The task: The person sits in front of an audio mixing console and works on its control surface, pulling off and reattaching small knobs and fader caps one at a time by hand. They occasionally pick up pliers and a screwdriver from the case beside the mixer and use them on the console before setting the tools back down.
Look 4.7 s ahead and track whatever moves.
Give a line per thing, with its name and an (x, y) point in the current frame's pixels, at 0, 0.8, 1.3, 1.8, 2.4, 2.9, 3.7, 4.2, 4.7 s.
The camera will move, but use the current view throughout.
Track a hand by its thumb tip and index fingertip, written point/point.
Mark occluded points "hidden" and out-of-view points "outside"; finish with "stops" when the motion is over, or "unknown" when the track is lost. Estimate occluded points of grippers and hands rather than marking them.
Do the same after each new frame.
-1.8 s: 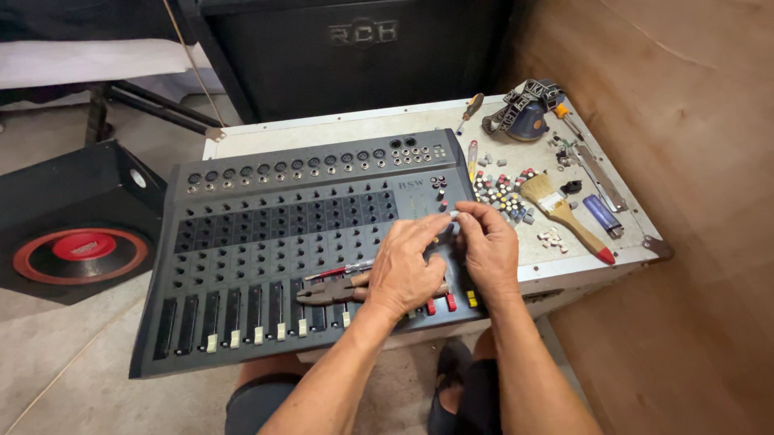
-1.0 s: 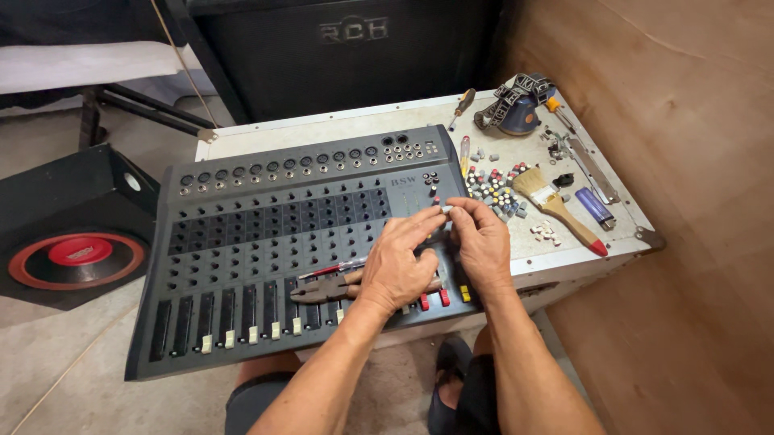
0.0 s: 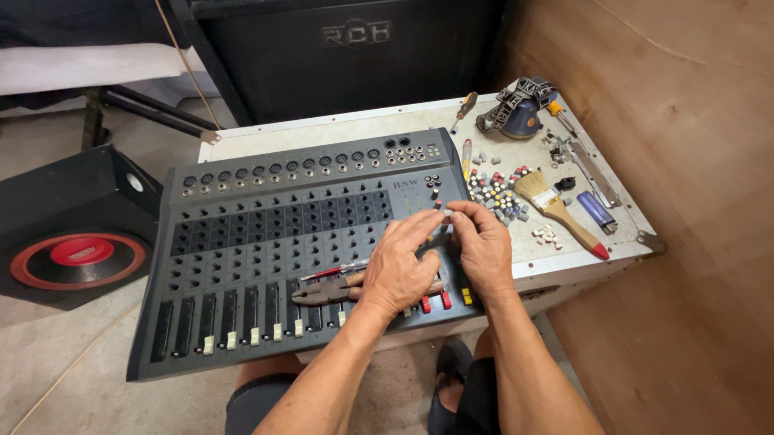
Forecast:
right hand: (455, 216)/(449, 208) (452, 216)/(451, 205) (451, 218)/(451, 207) (454, 216)/(448, 213) (454, 218)/(450, 208) (455, 219)/(451, 205) (447, 223)/(448, 213) (440, 228)/(443, 218) (444, 224)/(442, 216)

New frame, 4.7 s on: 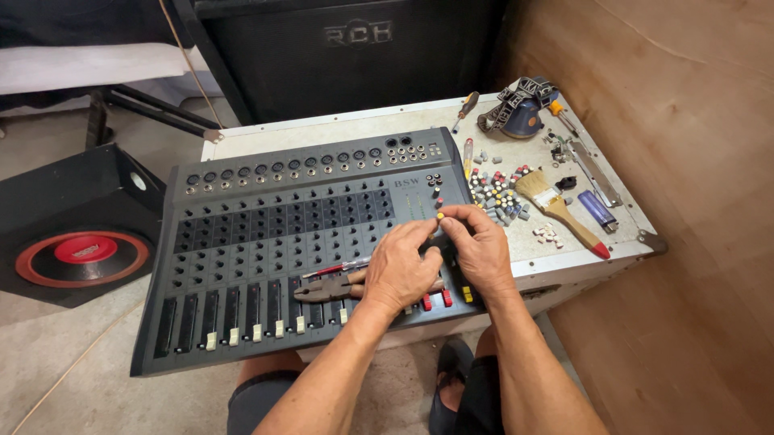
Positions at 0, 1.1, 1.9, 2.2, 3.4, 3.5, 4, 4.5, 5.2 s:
right hand: (445, 221)/(443, 214) (443, 221)/(442, 212) (455, 209)/(458, 205) (451, 208)/(452, 204) (450, 210)/(446, 201) (453, 207)/(448, 198) (462, 216)/(448, 208) (452, 213)/(454, 207) (445, 206)/(454, 201)

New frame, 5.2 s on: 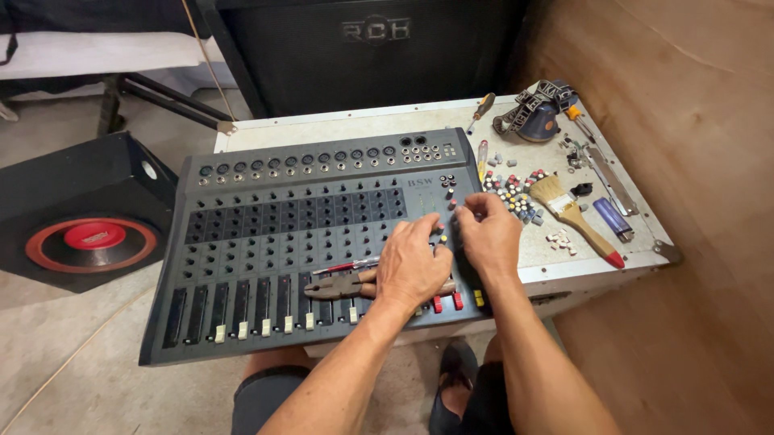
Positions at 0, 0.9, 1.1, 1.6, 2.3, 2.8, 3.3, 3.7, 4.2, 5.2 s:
grey knob with red top: (453, 204) (462, 192) (476, 195) (462, 223) (456, 222) (462, 219) (466, 220) stops
left hand: (438, 246)/(435, 217) (435, 247)/(433, 218) (437, 246)/(435, 218) (444, 247)/(451, 223) (447, 250)/(449, 218) (448, 251)/(456, 215) (450, 253)/(461, 217) stops
right hand: (460, 207)/(469, 203) (466, 190)/(470, 191) (477, 197)/(474, 197) (469, 224)/(466, 215) (463, 224)/(459, 221) (470, 221)/(460, 224) (473, 221)/(459, 221) stops

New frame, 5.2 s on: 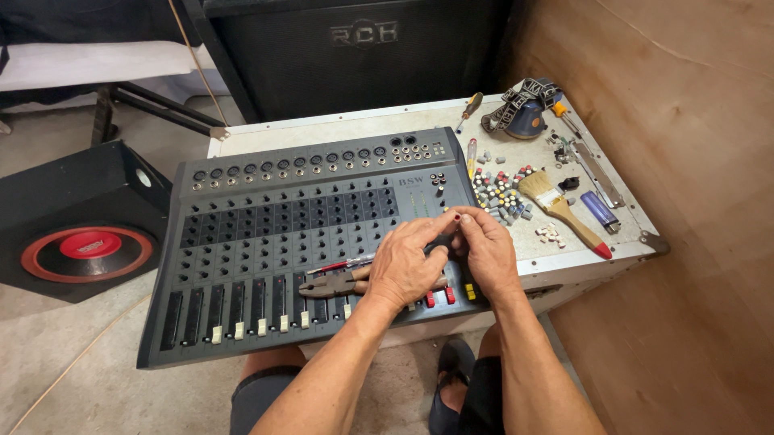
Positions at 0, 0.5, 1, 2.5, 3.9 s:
grey knob with red top: (457, 217) (457, 217) (458, 217) (462, 214) (441, 195)
left hand: (440, 251)/(453, 214) (441, 251)/(452, 215) (441, 251)/(451, 215) (444, 255)/(457, 215) (432, 245)/(433, 216)
right hand: (463, 218)/(450, 213) (465, 218)/(452, 210) (467, 217)/(457, 211) (470, 212)/(460, 217) (447, 195)/(446, 187)

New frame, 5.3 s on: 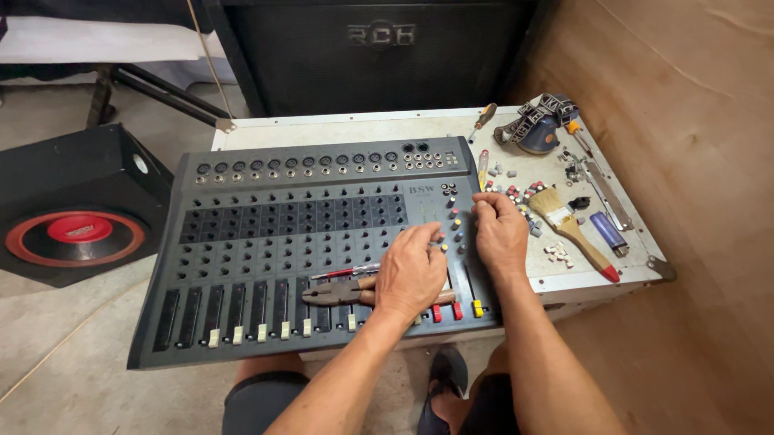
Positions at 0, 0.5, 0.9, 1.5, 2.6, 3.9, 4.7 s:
left hand: (432, 249)/(436, 228) (433, 248)/(438, 227) (418, 242)/(420, 218) (451, 250)/(445, 246) (428, 249)/(435, 239) (433, 249)/(438, 240) (447, 251)/(445, 246)
right hand: (482, 202)/(476, 198) (466, 208)/(465, 207) (478, 214)/(476, 207) (463, 248)/(473, 244) (458, 254)/(461, 239) (478, 238)/(483, 240) (463, 248)/(471, 244)

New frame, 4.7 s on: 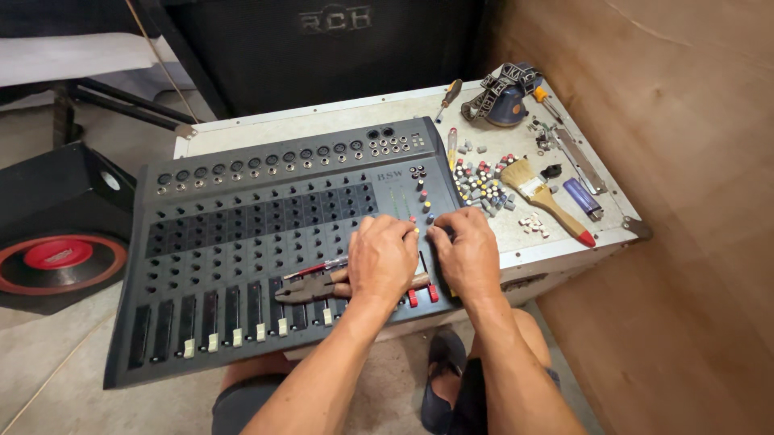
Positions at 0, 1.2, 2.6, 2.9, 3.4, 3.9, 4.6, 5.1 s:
left hand: (414, 234)/(412, 229) (400, 222)/(399, 221) (394, 225)/(394, 224) stops
right hand: (431, 229)/(439, 225) (415, 292)/(406, 253) (407, 290)/(408, 274) (409, 289)/(408, 274) (409, 289)/(408, 271) (408, 289)/(409, 275) (410, 288)/(407, 269) (418, 285)/(415, 266)

